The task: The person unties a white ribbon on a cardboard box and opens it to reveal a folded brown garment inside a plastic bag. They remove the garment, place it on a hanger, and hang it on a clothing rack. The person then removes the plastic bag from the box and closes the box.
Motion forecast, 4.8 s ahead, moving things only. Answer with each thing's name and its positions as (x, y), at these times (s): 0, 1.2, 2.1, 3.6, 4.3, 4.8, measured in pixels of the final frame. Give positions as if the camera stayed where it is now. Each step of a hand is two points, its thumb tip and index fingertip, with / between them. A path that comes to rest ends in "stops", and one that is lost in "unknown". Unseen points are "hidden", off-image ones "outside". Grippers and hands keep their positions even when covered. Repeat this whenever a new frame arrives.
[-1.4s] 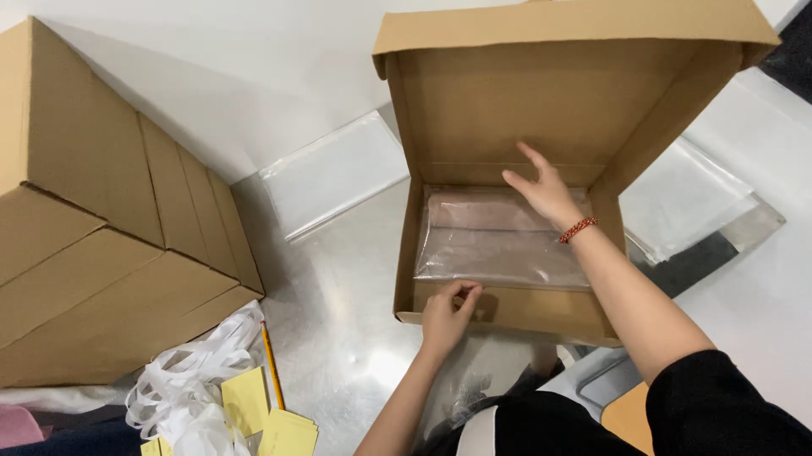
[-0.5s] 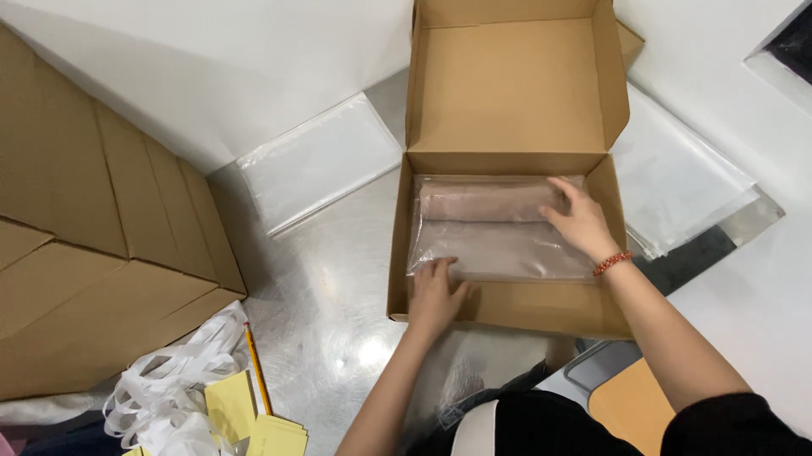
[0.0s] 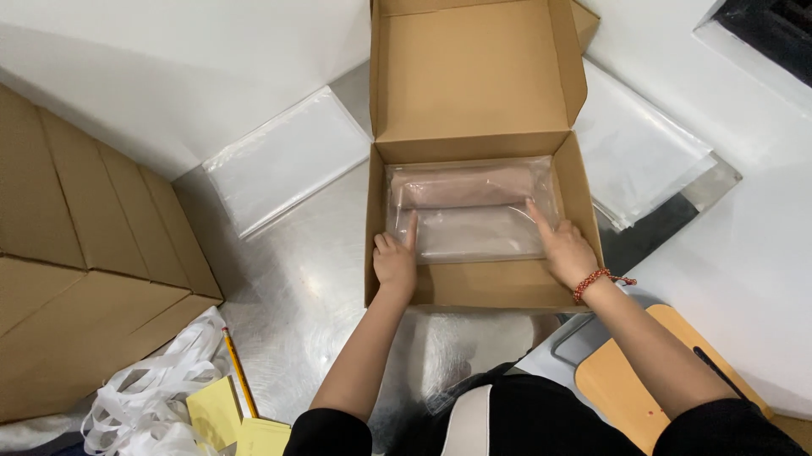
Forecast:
clear plastic zip bag: (472, 218) (484, 202) (530, 291) (519, 298) (530, 335) (538, 335)
left hand: (398, 261)/(409, 215) (376, 185)/(356, 158) (381, 319)/(407, 304) (373, 308)/(367, 266) (514, 373)/(494, 364) (543, 365)/(537, 356)
right hand: (549, 261)/(532, 207) (614, 143)/(614, 129) (740, 284)/(707, 243) (650, 264)/(640, 288) (738, 275)/(732, 321) (752, 301)/(745, 343)

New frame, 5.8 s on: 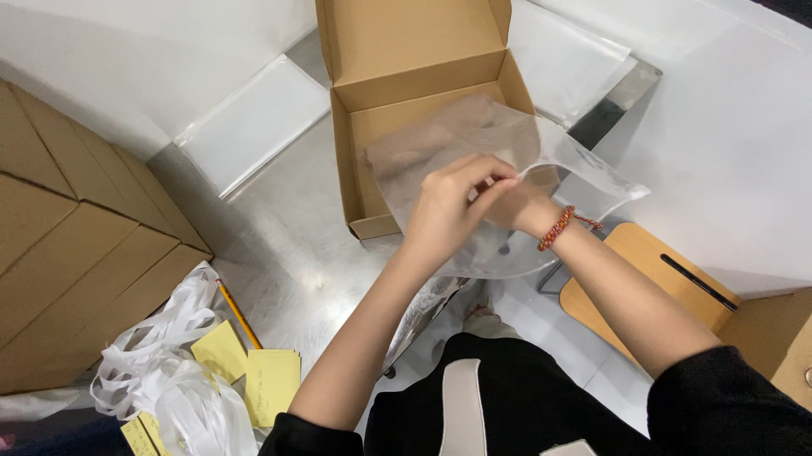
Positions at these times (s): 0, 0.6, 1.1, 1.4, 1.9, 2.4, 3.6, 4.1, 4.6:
clear plastic zip bag: (495, 190) (506, 202) (499, 186) (509, 160) (505, 143) (393, 147) (423, 140) stops
brown shirt: (429, 137) (436, 133) (430, 112) (440, 53) (469, 87) (507, 150) (652, 143) (699, 228) (776, 234)
left hand: (516, 179)/(520, 175) (379, 138)/(387, 149) (361, 149)/(370, 153) (360, 110)/(347, 129) (346, 106)/(354, 113) (243, 149)/(242, 143) (372, 154)/(312, 152) (608, 169)/(650, 104) (641, 197)/(686, 157)
right hand: (478, 209)/(482, 203) (447, 131)/(448, 155) (421, 108)/(449, 124) (449, 68)/(438, 76) (484, 83)/(478, 92) (503, 145)/(510, 133) (670, 142)/(647, 150) (681, 214)/(651, 217) (752, 220)/(681, 240)

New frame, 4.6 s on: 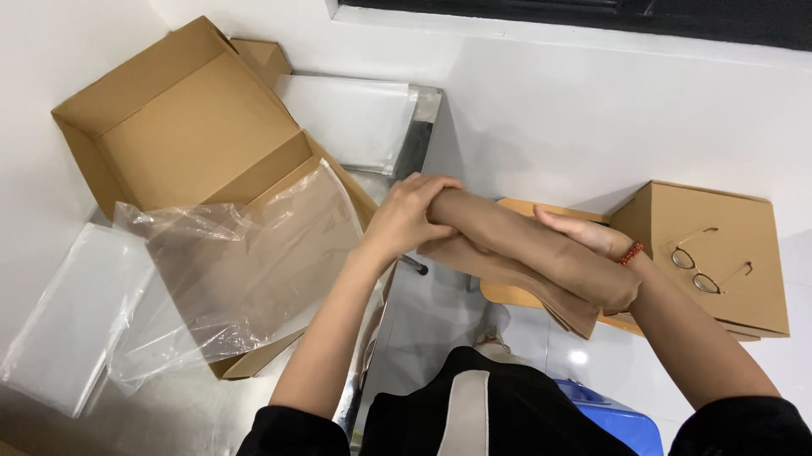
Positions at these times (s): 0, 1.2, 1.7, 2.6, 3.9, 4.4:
brown shirt: (527, 253) (528, 226) (514, 215) (569, 274) (546, 240) (504, 237)
left hand: (453, 232)/(464, 187) (478, 256)/(486, 190) (500, 226)/(495, 202) (516, 269)/(542, 221) (510, 241)/(509, 231) (512, 167)/(521, 181)
right hand: (534, 215)/(503, 249) (568, 175)/(562, 186) (546, 214)/(584, 143) (572, 214)/(560, 246) (563, 184)/(556, 193) (538, 162)/(523, 141)

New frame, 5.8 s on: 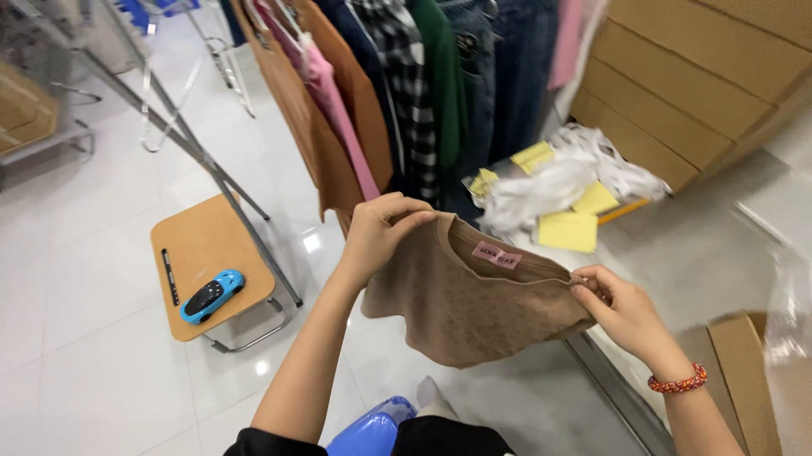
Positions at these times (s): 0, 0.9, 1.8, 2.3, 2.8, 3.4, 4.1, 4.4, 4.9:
brown shirt: (469, 298) (267, 203) (285, 174) (276, 201) (286, 207) (300, 182) (299, 197) (294, 191) (289, 190)
silver wire hanger: hidden (209, 17) (252, 16) (244, 13) (291, 44) (322, 46) (295, 126) (310, 154) (297, 148)
left hand: (431, 213)/(434, 216) (254, 152)/(264, 155) (264, 122)/(268, 123) (252, 144)/(260, 145) (257, 138)/(265, 151) (275, 121)/(278, 124) (238, 143)/(243, 142) (206, 149)/(210, 148) (171, 168)/(183, 170)
right hand: (576, 291)/(573, 285) (200, 15)/outside outside outside (291, 20)/(284, 18) (362, 46)/(352, 60) (340, 125)/(338, 137) (344, 151)/(342, 155) (342, 132)/(338, 135)

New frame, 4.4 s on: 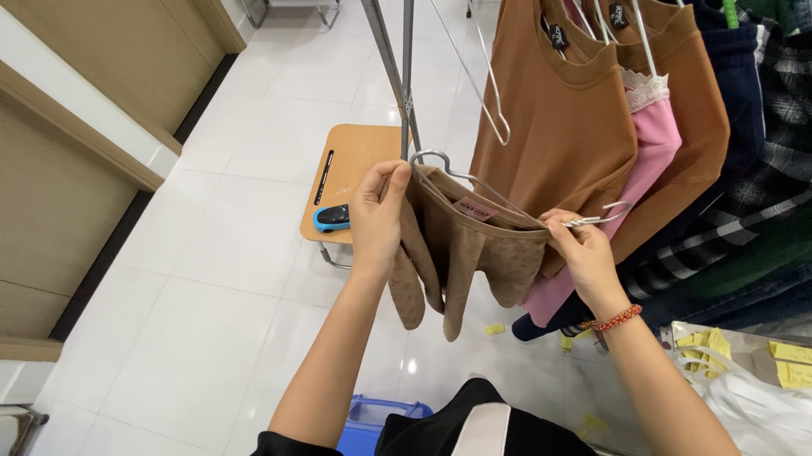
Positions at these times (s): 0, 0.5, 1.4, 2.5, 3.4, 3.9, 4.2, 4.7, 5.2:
brown shirt: (463, 247) (459, 257) (470, 276) (441, 227) (413, 225) (420, 243) (425, 256) (438, 264) (430, 268)
silver wire hanger: (507, 209) (496, 210) (580, 114) outside (546, 46) stops
silver wire hanger: (476, 63) (476, 63) (476, 63) (476, 63) outside (486, 111) (549, 150) (470, 183) (461, 228)
left hand: (404, 167)/(409, 164) (358, 177)/(369, 178) (450, 174)/(456, 183) (436, 153)/(443, 160) (401, 147)/(408, 153) (410, 162)/(411, 160) (420, 174)/(422, 171) (382, 184)/(387, 183) (341, 194)/(345, 191)
right hand: (549, 222)/(543, 224) (566, 216)/(559, 216) (626, 111)/(604, 128) outside outside (566, 82)/(546, 83) (610, 149)/(593, 167) (523, 200)/(514, 218) (513, 217)/(517, 225)

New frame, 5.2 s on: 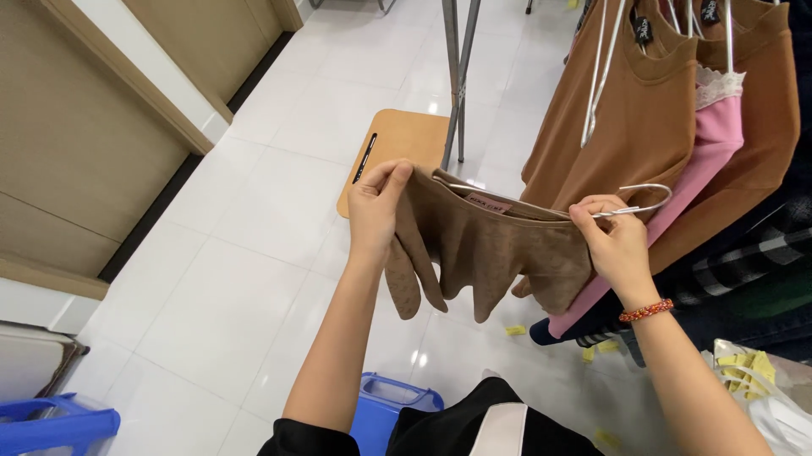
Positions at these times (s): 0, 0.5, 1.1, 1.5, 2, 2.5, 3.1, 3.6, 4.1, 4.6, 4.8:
brown shirt: (482, 247) (472, 266) (474, 266) (486, 252) (504, 248) (510, 258) (523, 243) (616, 309) (692, 340) (615, 148) (583, 130)
silver wire hanger: (603, 63) (603, 63) (603, 63) (603, 63) (603, 63) (603, 63) (603, 63) (603, 63) outside outside outside
silver wire hanger: (527, 206) (510, 216) (476, 200) (479, 184) (482, 173) (510, 164) (522, 161) (605, 171) (718, 190) outside outside
left hand: (408, 162)/(411, 160) (435, 216)/(430, 212) (383, 194)/(393, 195) (386, 179)/(394, 180) (393, 178)/(400, 180) (415, 163)/(427, 166) (436, 144)/(446, 148) (533, 150)/(565, 122) (682, 67)/(614, 70) (558, 75)/(544, 86) (549, 73)/(538, 89)
right hand: (571, 208)/(574, 216) (528, 202)/(526, 213) (585, 261)/(609, 275) (648, 205)/(609, 219) (649, 197)/(646, 223) (639, 223)/(639, 229) (637, 248)/(612, 249) (722, 330)/(679, 302) outside/(778, 345) (677, 103)/(682, 71) (626, 66)/(635, 37)

